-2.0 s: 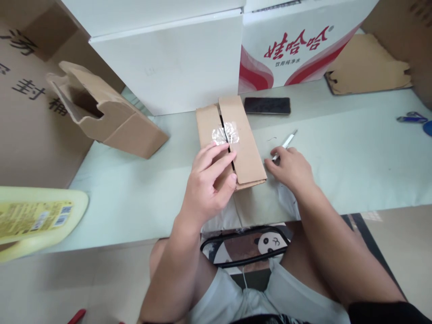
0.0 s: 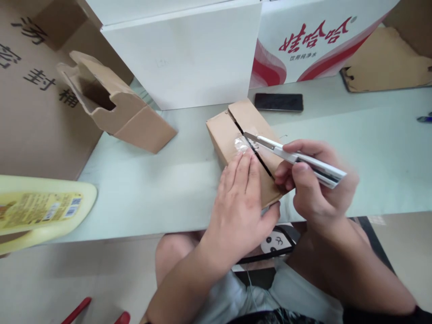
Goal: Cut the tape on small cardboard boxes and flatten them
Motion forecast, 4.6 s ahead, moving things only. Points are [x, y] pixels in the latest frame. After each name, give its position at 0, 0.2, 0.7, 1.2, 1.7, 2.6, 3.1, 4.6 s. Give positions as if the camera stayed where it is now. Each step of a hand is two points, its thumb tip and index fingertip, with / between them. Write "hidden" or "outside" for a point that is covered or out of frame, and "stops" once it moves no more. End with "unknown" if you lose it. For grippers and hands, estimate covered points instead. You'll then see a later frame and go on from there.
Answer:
right hand: [290, 163]/[279, 151] [287, 164]/[276, 151] [275, 168]/[270, 152] [301, 162]/[279, 153] [298, 163]/[280, 154] [270, 174]/[290, 153] [278, 167]/[281, 153] [285, 160]/[284, 152]

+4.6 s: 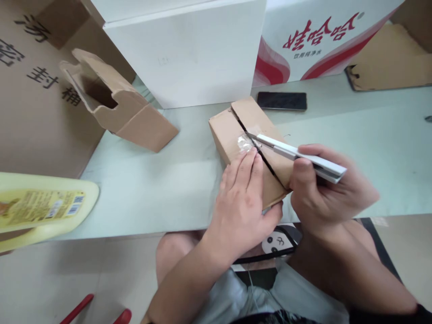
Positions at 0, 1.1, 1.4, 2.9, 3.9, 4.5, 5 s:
white utility knife: [298, 157] [288, 156] [295, 158] [296, 160] [298, 161] [297, 164] [299, 168]
right hand: [290, 158]/[289, 151] [284, 157]/[283, 157] [287, 157]/[291, 156] [279, 157]/[285, 159] [277, 157]/[288, 156] [279, 160]/[287, 163] [280, 164]/[289, 168]

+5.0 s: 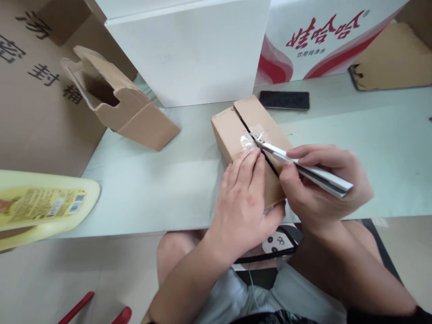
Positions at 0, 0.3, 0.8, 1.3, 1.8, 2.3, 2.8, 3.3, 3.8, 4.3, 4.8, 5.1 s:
small taped cardboard box: [251, 151] [251, 151] [251, 150] [251, 150] [251, 150] [251, 150] [253, 149] [253, 148] [229, 126] [232, 123] stops
white utility knife: [304, 167] [305, 168] [298, 173] [304, 179] [300, 181] [306, 183] [324, 180] [337, 174] [342, 157] [352, 143] [217, 156] [169, 150]
left hand: [276, 197]/[266, 154] [276, 197]/[267, 156] [277, 196]/[266, 156] [277, 197]/[267, 155] [275, 197]/[269, 156] [276, 197]/[268, 156] [279, 197]/[268, 156] [274, 194]/[268, 153] [245, 168]/[227, 139] [236, 173]/[221, 142] [181, 192]/[208, 178] [161, 193]/[178, 175]
right hand: [283, 163]/[293, 168] [283, 162]/[293, 168] [277, 163]/[282, 168] [285, 165]/[280, 167] [275, 167]/[279, 174] [283, 169]/[282, 173] [300, 166]/[303, 168] [314, 164]/[322, 165] [360, 163]/[339, 151] [323, 159]/[339, 140] [224, 175]/[200, 158] [183, 173]/[159, 154]

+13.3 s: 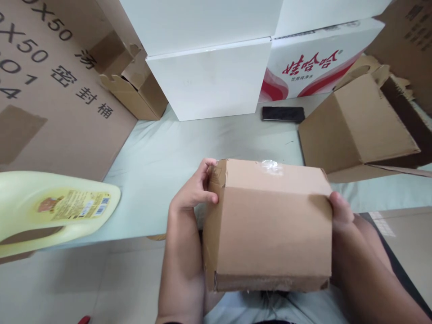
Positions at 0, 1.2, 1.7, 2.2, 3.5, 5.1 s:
white utility knife: hidden [225, 181] [225, 181] [225, 181] [230, 180] outside
small cardboard box with notched flaps: [270, 225] [404, 130] outside hidden outside outside
left hand: [215, 203]/[217, 168] [229, 159]/[221, 156] unknown
right hand: [325, 191]/[303, 196] outside/[408, 196] outside unknown

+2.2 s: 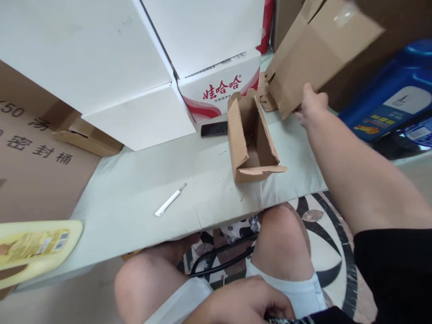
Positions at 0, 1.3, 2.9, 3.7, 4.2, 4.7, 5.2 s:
small taped cardboard box: [252, 138] [252, 138] hidden [204, 163] [200, 172] [205, 169] [207, 173]
white utility knife: [170, 200] [174, 200] [307, 142] [221, 144] [228, 139] [229, 165] [219, 168]
left hand: outside [175, 209]/[172, 209] unknown

